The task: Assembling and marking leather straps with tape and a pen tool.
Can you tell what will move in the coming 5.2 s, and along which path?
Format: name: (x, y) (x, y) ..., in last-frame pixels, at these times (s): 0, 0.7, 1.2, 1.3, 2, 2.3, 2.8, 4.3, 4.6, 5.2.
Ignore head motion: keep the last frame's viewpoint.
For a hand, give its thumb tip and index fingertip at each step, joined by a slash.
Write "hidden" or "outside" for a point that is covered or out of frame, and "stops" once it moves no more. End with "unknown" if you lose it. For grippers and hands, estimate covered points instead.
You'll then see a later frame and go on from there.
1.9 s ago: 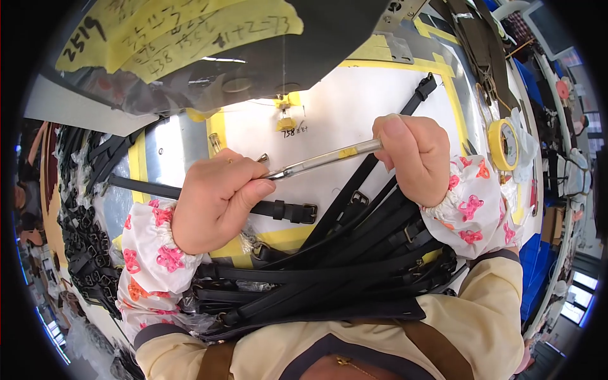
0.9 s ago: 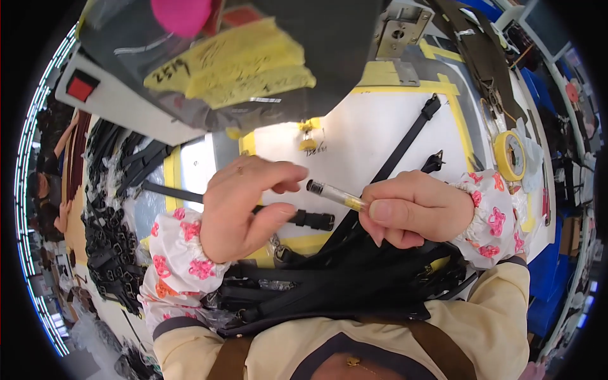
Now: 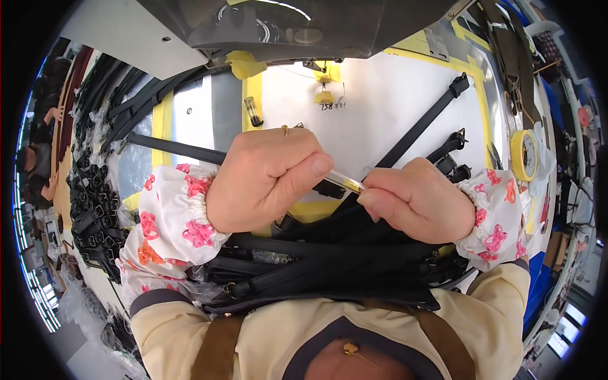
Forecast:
clear pen barrel: (361, 189) (362, 175) (366, 174) (368, 170) (326, 128) (309, 117) (291, 111) (316, 94) (324, 107) (325, 114)
black ink refill: hidden hidden hidden hidden hidden (391, 164) (426, 123) (367, 96) (354, 107) (351, 117)
left hand: (330, 162)/(309, 173) (308, 134)/(316, 155) (304, 140)/(318, 147) (304, 137)/(319, 143) (259, 97)/(276, 103) (234, 89)/(252, 96) (221, 85)/(239, 89) (233, 96)/(249, 104) (259, 111)/(267, 121) (258, 110)/(267, 117)
right hand: (363, 201)/(376, 207) (367, 184)/(376, 199) (366, 192)/(376, 198) (368, 186)/(375, 197) (387, 151)/(375, 170) (395, 165)/(382, 161) (469, 66)/(454, 68) (438, 96)/(418, 78) (413, 105)/(390, 92) (405, 118)/(392, 137)

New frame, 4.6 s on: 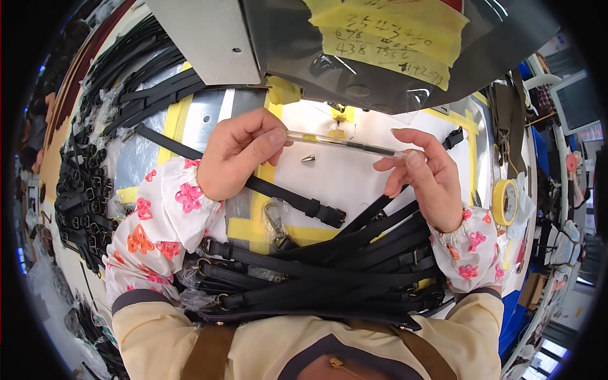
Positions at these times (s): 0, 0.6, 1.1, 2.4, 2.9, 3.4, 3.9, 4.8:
clear pen barrel: (337, 142) (337, 148) (345, 157) (287, 130) (312, 139) (330, 147) (321, 156) (341, 144)
black ink refill: (361, 146) (357, 154) (377, 168) (393, 150) (410, 143) (421, 137) (440, 161) (437, 163)
left hand: (281, 135)/(283, 145) (280, 134)/(285, 142) (287, 147)/(292, 150) (231, 113)/(229, 140) (251, 129)/(258, 134) (275, 141)/(284, 133) (277, 143)/(284, 135) (276, 135)/(280, 131)
right hand: (414, 152)/(395, 138) (404, 162)/(389, 177) (413, 178)/(405, 177) (412, 161)/(411, 173) (420, 152)/(426, 161) (432, 150)/(434, 154) (424, 174)/(419, 166) (430, 147)/(420, 142)

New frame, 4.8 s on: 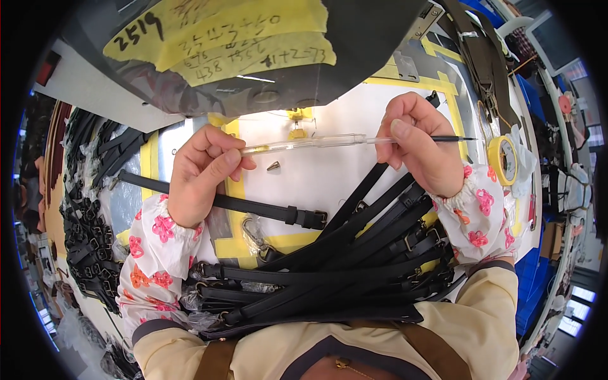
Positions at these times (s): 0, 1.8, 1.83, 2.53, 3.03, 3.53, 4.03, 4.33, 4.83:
clear pen barrel: (302, 143) (364, 176) (362, 175) (359, 177) (357, 183) (356, 185) stops
black ink refill: (409, 140) (334, 166) (334, 166) (334, 175) (336, 183) stops
metal cone pen tip: (274, 166) (274, 166) (274, 166) (278, 177) (287, 187) (301, 185) (293, 177) (293, 175) (298, 182)
left hand: (234, 153)/(238, 148) (274, 168)/(277, 150) (275, 169)/(277, 152) (279, 185)/(279, 172) (290, 191)/(291, 173) (292, 191)/(294, 177) (286, 173)/(291, 168) (286, 177)/(288, 175) (285, 190)/(292, 173)
right hand: (395, 124)/(384, 121) (352, 194)/(360, 188) (352, 190)/(359, 184) (356, 185)/(352, 172) (355, 189)/(349, 176) (348, 196)/(350, 179) (346, 191)/(343, 180) (347, 189)/(343, 180) (347, 197)/(347, 182)

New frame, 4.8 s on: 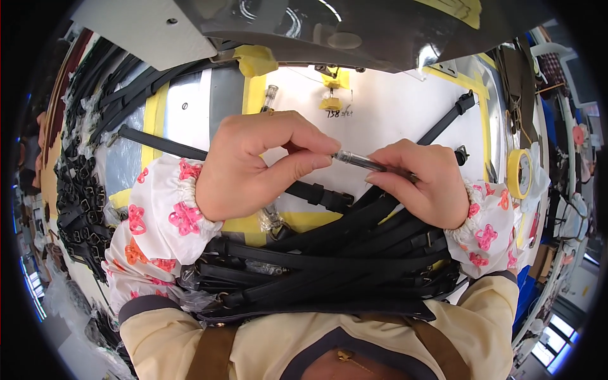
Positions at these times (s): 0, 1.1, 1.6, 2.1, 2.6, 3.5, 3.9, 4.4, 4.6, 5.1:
clear pen barrel: (385, 169) (377, 163) (377, 165) (373, 167) (373, 167) (332, 169) (347, 159) (355, 151) (365, 154) (365, 154)
black ink refill: (366, 163) (363, 159) (363, 161) (361, 164) (363, 164) (322, 164) (326, 155) (333, 147) hidden hidden
metal cone pen tip: (333, 154) (333, 152) (322, 151) (326, 153) (329, 154) (292, 153) (276, 144) (296, 139) hidden hidden
yellow masking tape roll: (520, 173) (520, 173) (520, 173) (520, 173) (520, 173) (520, 173) (520, 173) (503, 155) (425, 174) (387, 172)
left hand: (312, 161)/(324, 143) (320, 163)/(318, 154) (321, 157)/(328, 145) (316, 162)/(325, 152) (326, 166)/(337, 142) (318, 168)/(329, 151) (302, 153)/(310, 138) (307, 147)/(316, 125) (338, 182)/(347, 149) (326, 182)/(338, 164)
right hand: (377, 179)/(379, 162) (374, 173)/(374, 158) (375, 175)/(373, 160) (373, 177)/(372, 164) (373, 174)/(371, 168) (356, 187)/(351, 167) (502, 156)/(508, 144) (494, 183)/(500, 176) (413, 221)/(430, 207) (371, 225)/(392, 208)

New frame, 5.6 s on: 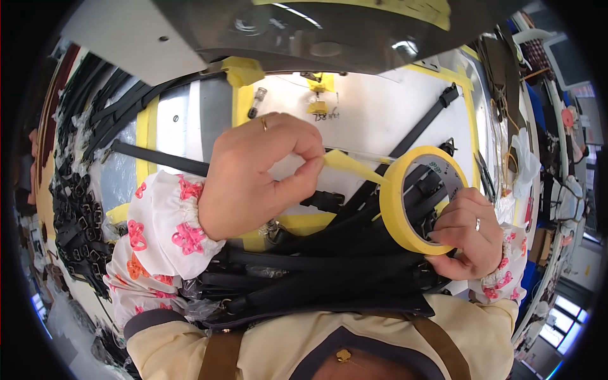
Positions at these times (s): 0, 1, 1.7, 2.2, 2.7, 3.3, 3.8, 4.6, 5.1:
clear pen barrel: (353, 154) (353, 154) (353, 154) (353, 154) (353, 154) (353, 154) (353, 154) (353, 154) (364, 146)
black ink refill: hidden (333, 150) (333, 150) (333, 150) (333, 150) (333, 150) (333, 150) (336, 153) (345, 139)
metal cone pen tip: hidden (288, 144) (288, 144) (288, 144) (288, 144) (288, 144) (288, 144) (294, 131) (299, 122)
yellow masking tape roll: (424, 199) (439, 219) (453, 201) (451, 201) (463, 192) (472, 179) (480, 165) stops
metal thread snips: (485, 176) (514, 176) (476, 245) (448, 202) (463, 191) hidden hidden hidden hidden
strip of yellow tape: (353, 166) (381, 215) (389, 199) (386, 202) (386, 202) (389, 212) (378, 212) (297, 153) (273, 125)
left hand: (307, 166)/(312, 157) (329, 205)/(349, 203) (328, 189)/(342, 187) (326, 197)/(341, 195) (320, 200)/(337, 198) (313, 217)/(339, 223) (315, 214)/(341, 218) (242, 160)/(282, 153) (245, 147)/(265, 115)
right hand: (429, 249)/(442, 236) (506, 179)/(509, 161) (465, 250)/(479, 226) (447, 223)/(476, 206) (472, 196)/(492, 198) (441, 188)/(446, 166) (376, 160)/(374, 142) (354, 164)/(356, 152) (358, 156)/(361, 141)

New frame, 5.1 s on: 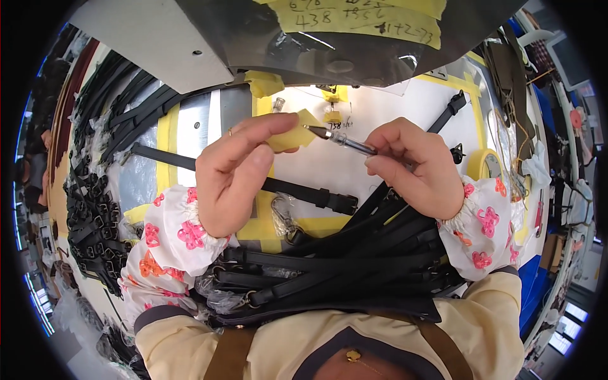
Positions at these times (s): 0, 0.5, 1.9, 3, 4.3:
clear pen barrel: (378, 154) (362, 166) (365, 178) (363, 160) (368, 171)
black ink refill: (361, 147) (352, 157) (354, 169) (356, 154) (361, 164)
strip of yellow tape: (295, 133) (315, 138) (340, 130) (334, 141) (331, 141)
left hand: (268, 153)/(287, 124) (297, 147)/(312, 134) (322, 166)/(323, 157) (321, 164)/(329, 147) (305, 175)/(325, 148)
right hand: (373, 164)/(376, 149) (367, 169)/(355, 171) (374, 172)/(344, 128) (374, 172)/(345, 132) (381, 166)/(344, 145)

